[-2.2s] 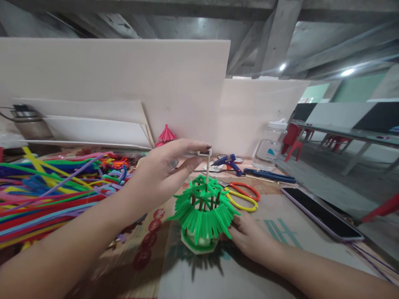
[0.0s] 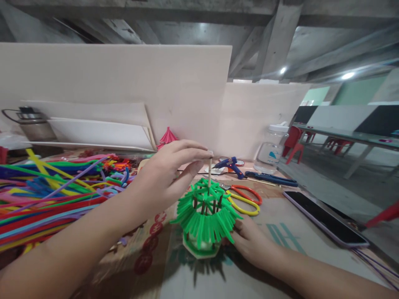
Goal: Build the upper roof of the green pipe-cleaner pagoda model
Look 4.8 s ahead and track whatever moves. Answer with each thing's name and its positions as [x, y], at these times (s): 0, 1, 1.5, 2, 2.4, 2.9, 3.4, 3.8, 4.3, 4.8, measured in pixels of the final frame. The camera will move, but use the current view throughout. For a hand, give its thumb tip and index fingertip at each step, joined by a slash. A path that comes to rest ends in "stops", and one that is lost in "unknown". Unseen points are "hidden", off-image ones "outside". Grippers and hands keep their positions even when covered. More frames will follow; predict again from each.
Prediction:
green pipe-cleaner pagoda model: [206, 218] [204, 209] [207, 208] [207, 210] [208, 211] [208, 210] [212, 211] stops
left hand: [202, 165]/[212, 155] [200, 202]/[205, 158] [200, 200]/[203, 157] [206, 206]/[205, 158] [215, 203]/[212, 148] [212, 206]/[207, 146] [217, 204]/[216, 152] [220, 209]/[218, 154] [220, 206]/[214, 152] [221, 207]/[214, 147]
right hand: [225, 232]/[223, 245] [239, 192]/[247, 205] [217, 177]/[226, 186] unknown

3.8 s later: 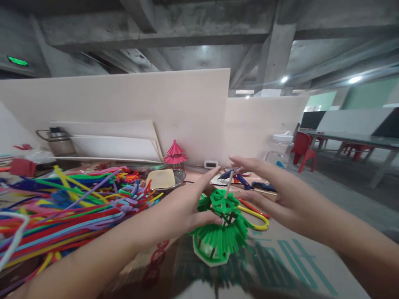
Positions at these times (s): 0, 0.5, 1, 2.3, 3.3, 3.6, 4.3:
left hand: [225, 221]/[222, 167] [226, 219]/[218, 164] [226, 220]/[218, 160] [220, 222]/[218, 164] [221, 222]/[219, 165] [225, 216]/[216, 158] [212, 182]/[212, 185]
right hand: [242, 190]/[226, 162] [248, 178]/[238, 154] [246, 181]/[234, 158] [236, 192]/[227, 156] [231, 196]/[220, 169] [237, 192]/[226, 162] [234, 205]/[213, 185]

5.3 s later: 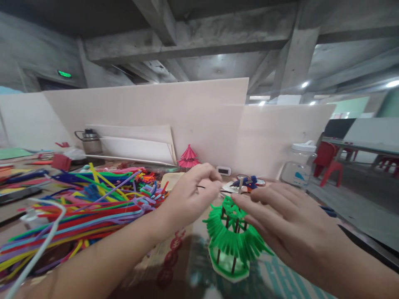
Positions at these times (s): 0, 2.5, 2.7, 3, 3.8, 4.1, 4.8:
right hand: [256, 213]/[234, 197] [268, 185]/[255, 158] [257, 195]/[244, 163] [255, 196]/[241, 168] [250, 201]/[233, 176] [253, 202]/[235, 178] [260, 193]/[242, 167]

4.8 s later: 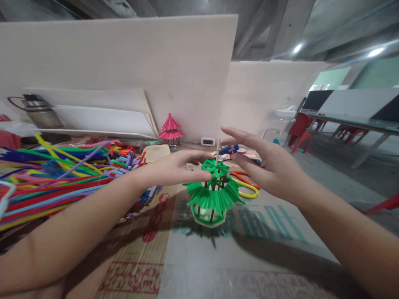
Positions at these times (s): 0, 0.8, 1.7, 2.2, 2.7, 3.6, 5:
green pipe-cleaner pagoda model: [213, 192] [208, 177] [204, 199] stops
left hand: [214, 178]/[219, 158] [209, 184]/[212, 153] [213, 158]/[211, 158] [212, 162]/[207, 167] [209, 158]/[210, 158] [210, 166]/[206, 168] [201, 141]/[208, 132]
right hand: [235, 155]/[220, 129] [224, 169]/[217, 165] [213, 182]/[215, 188] [215, 181]/[215, 186] [214, 180]/[216, 186] [214, 180]/[214, 185] [215, 178]/[220, 185]

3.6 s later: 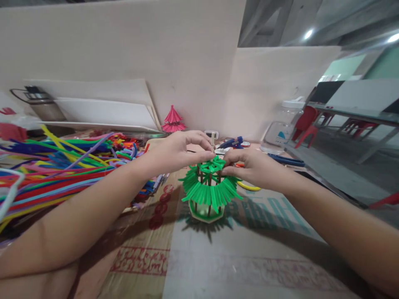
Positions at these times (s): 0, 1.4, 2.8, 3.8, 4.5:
green pipe-cleaner pagoda model: [209, 189] [208, 187] [214, 169] stops
left hand: [215, 156]/[211, 159] [206, 131]/[213, 121] [180, 133]/[180, 139] unknown
right hand: [218, 171]/[218, 176] [219, 169]/[224, 176] [229, 159]/[229, 164] [250, 144]/[247, 150] [246, 149]/[244, 152]

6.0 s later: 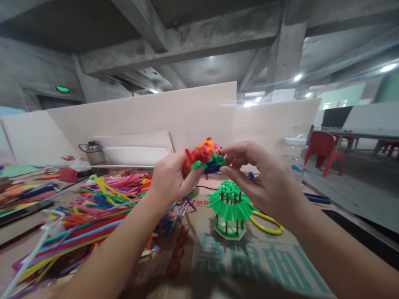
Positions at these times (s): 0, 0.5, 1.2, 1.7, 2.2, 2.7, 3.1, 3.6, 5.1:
bundle of multicolored pipe cleaners: [203, 158] [208, 163] [208, 164] [209, 164] [209, 163] [214, 167] stops
green pipe cleaners: hidden hidden hidden hidden [261, 156] [276, 165] [245, 166] [245, 166] [268, 163]
left hand: [203, 164]/[195, 166] [203, 165]/[201, 176] [206, 165]/[197, 175] [208, 167]/[200, 174] [207, 165]/[200, 172] [210, 169]/[204, 172] [212, 169]/[206, 172] [212, 169]/[204, 173] [211, 168]/[202, 174]
right hand: [223, 166]/[219, 157] [225, 171]/[216, 168] [220, 172]/[220, 163] [219, 174]/[217, 174] [288, 139]/[278, 148] [233, 174]/[231, 173] [225, 170]/[231, 169] [223, 173]/[221, 171] [250, 161]/[253, 169]

